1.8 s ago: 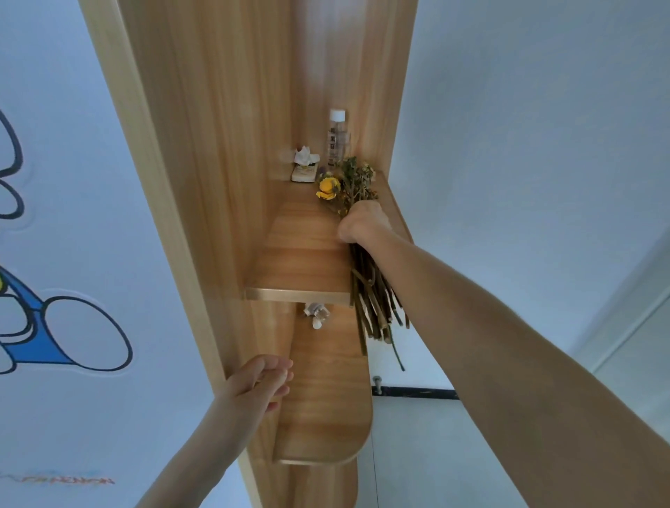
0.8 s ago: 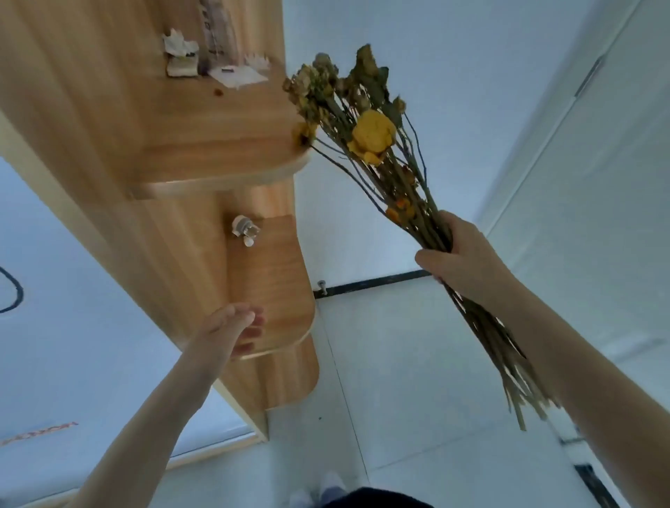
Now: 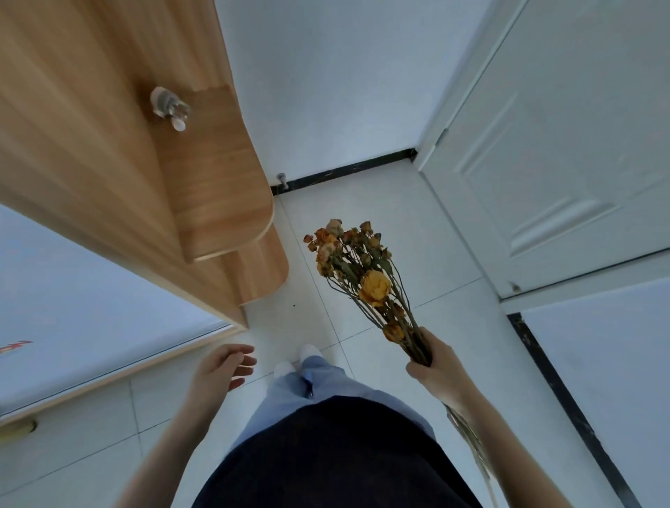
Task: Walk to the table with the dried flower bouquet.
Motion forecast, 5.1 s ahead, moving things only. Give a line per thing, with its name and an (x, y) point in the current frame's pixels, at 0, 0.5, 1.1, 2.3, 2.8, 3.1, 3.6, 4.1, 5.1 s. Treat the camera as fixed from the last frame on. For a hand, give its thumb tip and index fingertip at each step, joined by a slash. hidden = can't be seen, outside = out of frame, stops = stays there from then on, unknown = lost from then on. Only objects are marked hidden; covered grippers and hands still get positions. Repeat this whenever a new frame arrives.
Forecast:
dried flower bouquet: (402, 326) (461, 369) (581, 446) outside outside outside outside outside hidden
left hand: (235, 353)/(254, 352) (293, 348)/(309, 352) (458, 327)/(469, 338) outside outside outside outside outside unknown
right hand: (407, 367)/(406, 354) (452, 410)/(461, 401) (567, 482)/(570, 469) outside outside outside outside outside unknown

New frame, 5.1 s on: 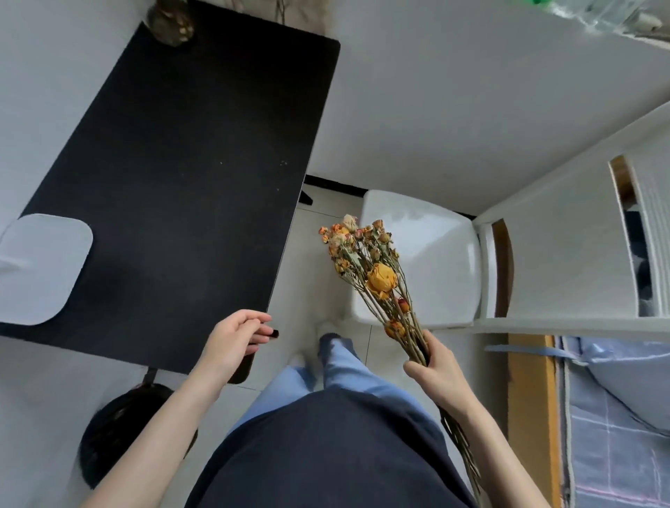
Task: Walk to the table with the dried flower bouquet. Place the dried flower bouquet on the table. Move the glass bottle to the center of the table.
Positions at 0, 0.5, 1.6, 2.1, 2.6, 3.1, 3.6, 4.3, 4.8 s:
dried flower bouquet: (405, 327) (388, 255) (423, 61) (267, 35) (233, 55) (224, 67) (224, 63) (231, 66) (231, 66)
clear glass bottle: (170, 19) (170, 19) (170, 19) (170, 19) (170, 19) (170, 19) (170, 19) (170, 19) outside
left hand: (253, 320)/(271, 318) (259, 292)/(274, 284) (235, 150)/(244, 139) (208, 103)/(220, 95) (183, 99)/(186, 91) (178, 119)/(177, 113) (176, 116)/(176, 107) outside outside
right hand: (407, 368)/(404, 353) (400, 282)/(397, 272) (433, 73)/(408, 70) (282, 48)/(263, 37) (242, 64)/(229, 50) (231, 77)/(220, 57) (225, 85)/(207, 46) outside outside

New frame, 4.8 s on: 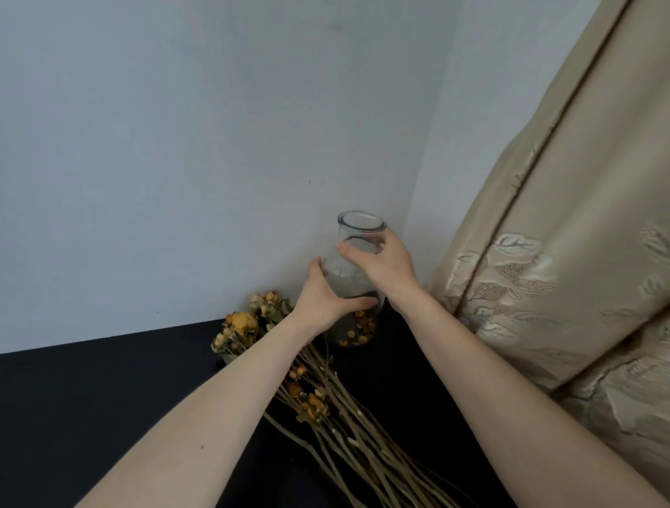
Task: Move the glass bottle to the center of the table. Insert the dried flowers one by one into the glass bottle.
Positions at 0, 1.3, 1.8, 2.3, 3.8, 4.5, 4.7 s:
clear glass bottle: (354, 281) outside outside outside outside stops
dried branching rosebud stem with leaves: hidden hidden hidden hidden (347, 386) (341, 376) (346, 360)
left hand: (378, 298)/(322, 252) outside outside outside (305, 408)/(304, 444) (281, 407)/(279, 441) (283, 405)/(281, 437)
right hand: (336, 244)/(357, 230) outside outside outside (339, 379)/(345, 388) (337, 367)/(344, 375) (341, 350)/(348, 361)

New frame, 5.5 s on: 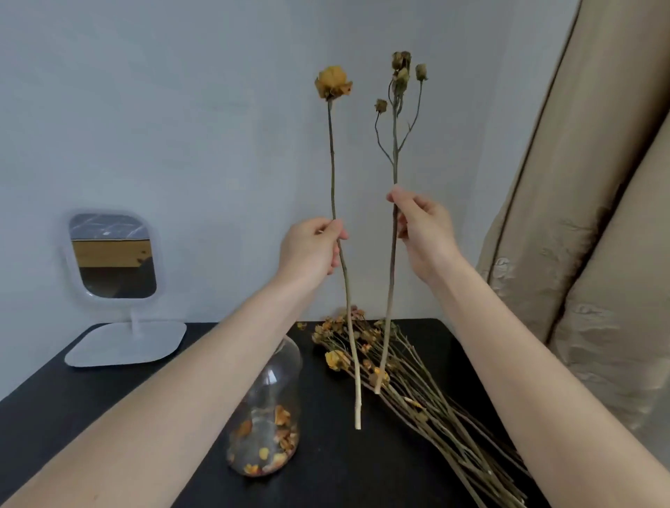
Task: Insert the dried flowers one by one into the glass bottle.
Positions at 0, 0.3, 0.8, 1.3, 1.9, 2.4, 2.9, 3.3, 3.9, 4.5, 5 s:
clear glass bottle: (267, 398) (267, 398) (267, 398) (267, 398) (257, 388) (260, 390) (258, 382) stops
dried large yellow rose stem: (339, 246) (258, 124) (223, 164) (244, 249) (279, 274) stops
dried branching rosebud stem with leaves: (395, 215) (350, 129) (299, 159) (279, 232) (274, 250) (247, 275) (249, 278) (264, 277) stops
thin dried stem with small orange flower: hidden hidden hidden hidden hidden hidden hidden hidden hidden (378, 388) (369, 352)
left hand: (334, 219)/(348, 235) (254, 111)/(273, 132) (220, 159)/(236, 177) (248, 262)/(264, 270) (274, 340)/(260, 309) (283, 344)/(263, 314) (275, 341)/(260, 304) (263, 349)/(233, 308) (376, 400)/(379, 408) (377, 384)/(378, 395) (367, 342)/(376, 359)
right hand: (394, 188)/(386, 199) (348, 105)/(339, 123) (294, 142)/(290, 158) (275, 219)/(270, 231) (271, 233)/(268, 244) (240, 275)/(242, 276) (249, 279)/(247, 281) (265, 277)/(263, 281) (395, 367)/(397, 368) (412, 373)/(417, 372) (419, 355)/(420, 361)

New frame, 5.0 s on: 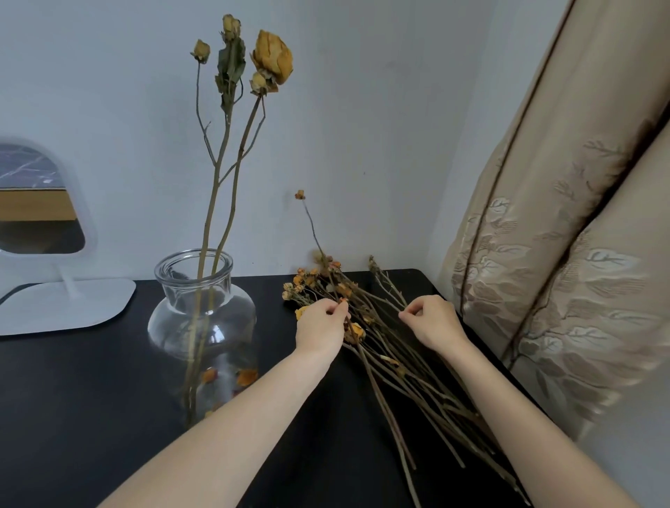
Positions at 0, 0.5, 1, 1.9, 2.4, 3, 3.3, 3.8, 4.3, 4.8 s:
thin dried stem with small orange flower: (343, 309) (345, 306) (346, 265) outside (146, 113) (188, 224) (192, 238) (176, 223) stops
dried greenish-pink rose stem: (404, 312) (404, 299) (411, 236) outside (233, 67) (197, 211) (201, 233) (147, 228) stops
left hand: (342, 299)/(351, 317) (343, 291)/(352, 307) (347, 257)/(356, 273) outside (136, 98)/(157, 130) (198, 223)/(202, 247) (200, 237)/(202, 258) (197, 263)/(193, 300) (361, 378)/(348, 394) (366, 367)/(357, 390)
right hand: (399, 310)/(400, 316) (399, 295)/(394, 299) (409, 231)/(399, 234) outside/(234, 0) (238, 52)/(214, 70) (196, 205)/(192, 219) (197, 228)/(195, 239) (215, 226)/(218, 235) (360, 312)/(358, 317) (368, 359)/(374, 360)

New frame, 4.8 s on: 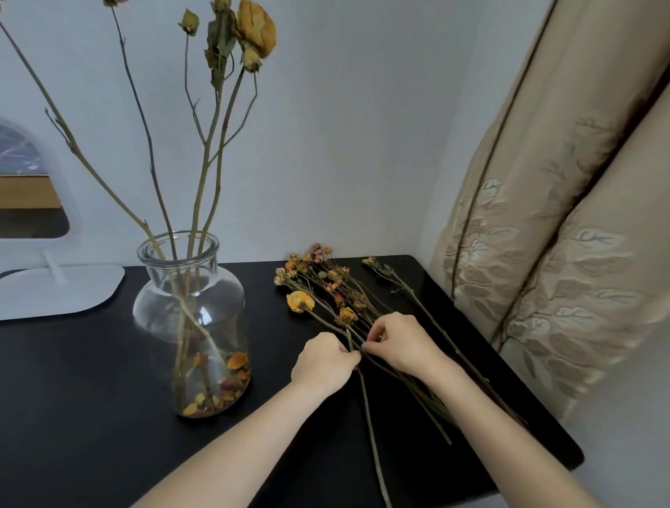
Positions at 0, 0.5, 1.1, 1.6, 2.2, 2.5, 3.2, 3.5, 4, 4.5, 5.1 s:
clear glass bottle: (196, 328) (196, 328) (196, 328) (196, 328) (196, 328) (196, 328) (195, 335) (203, 334) (218, 324) stops
dried red rosebud stem: (357, 361) (338, 339) (247, 229) outside (140, 201) (178, 244) (169, 240) stops
long dried stem with pale bud cluster: (366, 346) (369, 324) (358, 187) outside (221, 14) (223, 36) (225, 22) (237, 62) (235, 137) (226, 208) (229, 204)
left hand: (357, 350)/(347, 372) (336, 313)/(339, 333) (247, 183)/(266, 211) outside (168, 190)/(179, 206) (201, 226)/(205, 245) (203, 290)/(195, 243) (226, 286)/(196, 248) (251, 262)/(201, 238) (241, 278)/(215, 239) (246, 271)/(210, 231)
right hand: (359, 342)/(365, 343) (365, 316)/(364, 324) (355, 177)/(342, 185) outside (221, 4)/(194, 12) (222, 24)/(195, 30) (228, 7)/(199, 18) (241, 47)/(215, 56) (236, 124)/(217, 133) (218, 199)/(217, 212) (219, 187)/(208, 208)

